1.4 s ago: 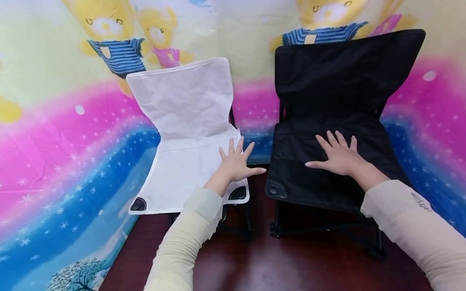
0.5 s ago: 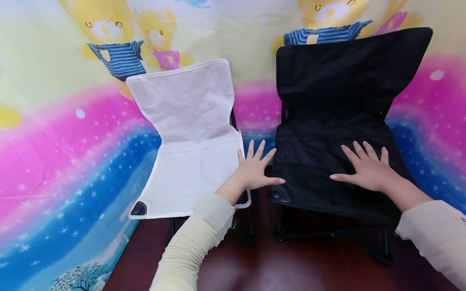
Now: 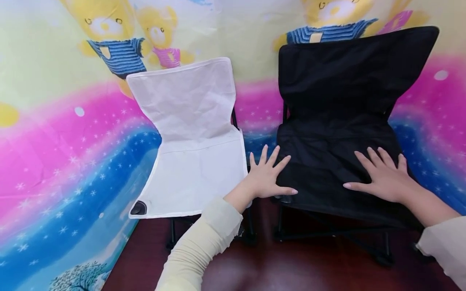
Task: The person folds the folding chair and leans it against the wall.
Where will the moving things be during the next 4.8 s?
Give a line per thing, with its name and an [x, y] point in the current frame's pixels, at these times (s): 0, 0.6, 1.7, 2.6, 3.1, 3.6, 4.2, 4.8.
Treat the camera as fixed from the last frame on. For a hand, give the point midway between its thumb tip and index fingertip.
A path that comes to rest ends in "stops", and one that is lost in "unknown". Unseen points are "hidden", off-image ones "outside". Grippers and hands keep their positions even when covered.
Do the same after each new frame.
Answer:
right hand: [356, 166] [368, 177] [384, 196] [394, 206] [399, 212] [409, 218] [420, 218] [432, 226]

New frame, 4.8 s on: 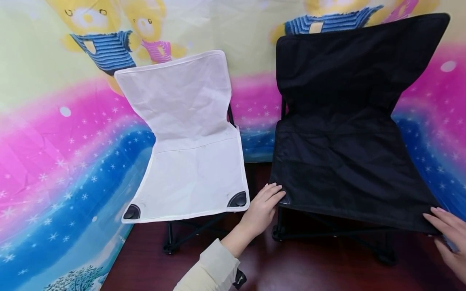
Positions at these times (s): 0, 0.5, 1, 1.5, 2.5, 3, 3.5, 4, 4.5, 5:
left hand: [284, 198] [281, 199] [284, 199] [285, 195] [287, 192] stops
right hand: [435, 224] [439, 225] [439, 223] [441, 216] [434, 205] [434, 203] [431, 203] [428, 196] [424, 194] [418, 193]

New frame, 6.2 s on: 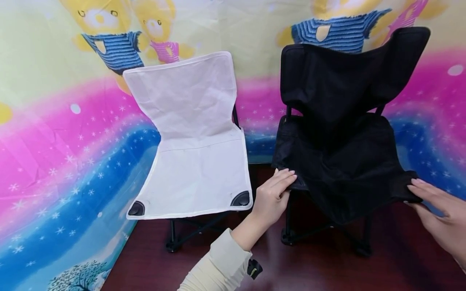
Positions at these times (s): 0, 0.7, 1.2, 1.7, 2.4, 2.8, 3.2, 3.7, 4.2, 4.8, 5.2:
right hand: [414, 188] [408, 190] [404, 188] [402, 188] [398, 187] [397, 184] [394, 183] [392, 182] [386, 181] [381, 179] [379, 179]

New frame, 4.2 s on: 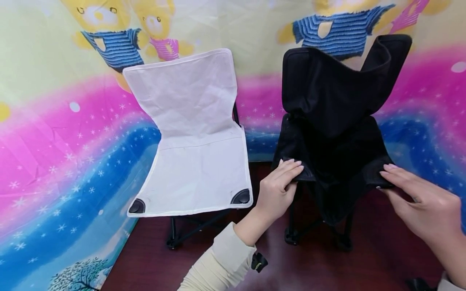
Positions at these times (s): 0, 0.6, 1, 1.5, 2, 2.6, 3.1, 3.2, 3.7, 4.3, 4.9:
left hand: [302, 171] [304, 170] [306, 170] [308, 168] [311, 167] [313, 166] [316, 167] [316, 167] [319, 167] [324, 167] [326, 166]
right hand: [388, 180] [382, 179] [380, 178] [376, 175] [373, 174] [366, 171] [363, 171] [362, 170] stops

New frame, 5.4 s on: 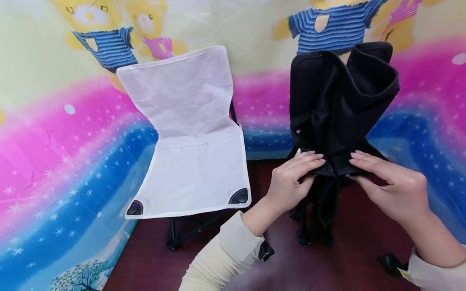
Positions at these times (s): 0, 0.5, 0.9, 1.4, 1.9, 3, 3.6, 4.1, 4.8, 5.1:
left hand: [323, 165] [323, 165] [319, 165] [317, 167] [308, 167] [291, 186] [286, 195] [290, 205] [297, 214] [298, 216]
right hand: [356, 169] [355, 168] [356, 170] [362, 173] [368, 176] [362, 191] [358, 198] [355, 203] [353, 212] [350, 215]

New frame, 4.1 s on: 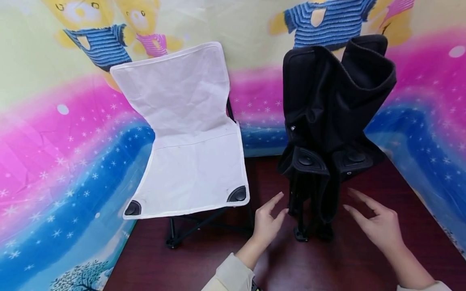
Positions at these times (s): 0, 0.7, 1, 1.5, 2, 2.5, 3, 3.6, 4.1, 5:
black folding chair: [328, 127] [328, 127] [328, 127] [328, 127] [328, 127] [327, 127] [318, 120] [313, 117] [312, 117] [309, 113]
left hand: [288, 201] [296, 210] [296, 213] [297, 215] [303, 217] [305, 214] [300, 203] [296, 196] [295, 196] [297, 188]
right hand: [353, 199] [350, 207] [348, 210] [342, 211] [339, 212] [338, 213] [330, 202] [326, 195] [328, 195] [325, 187]

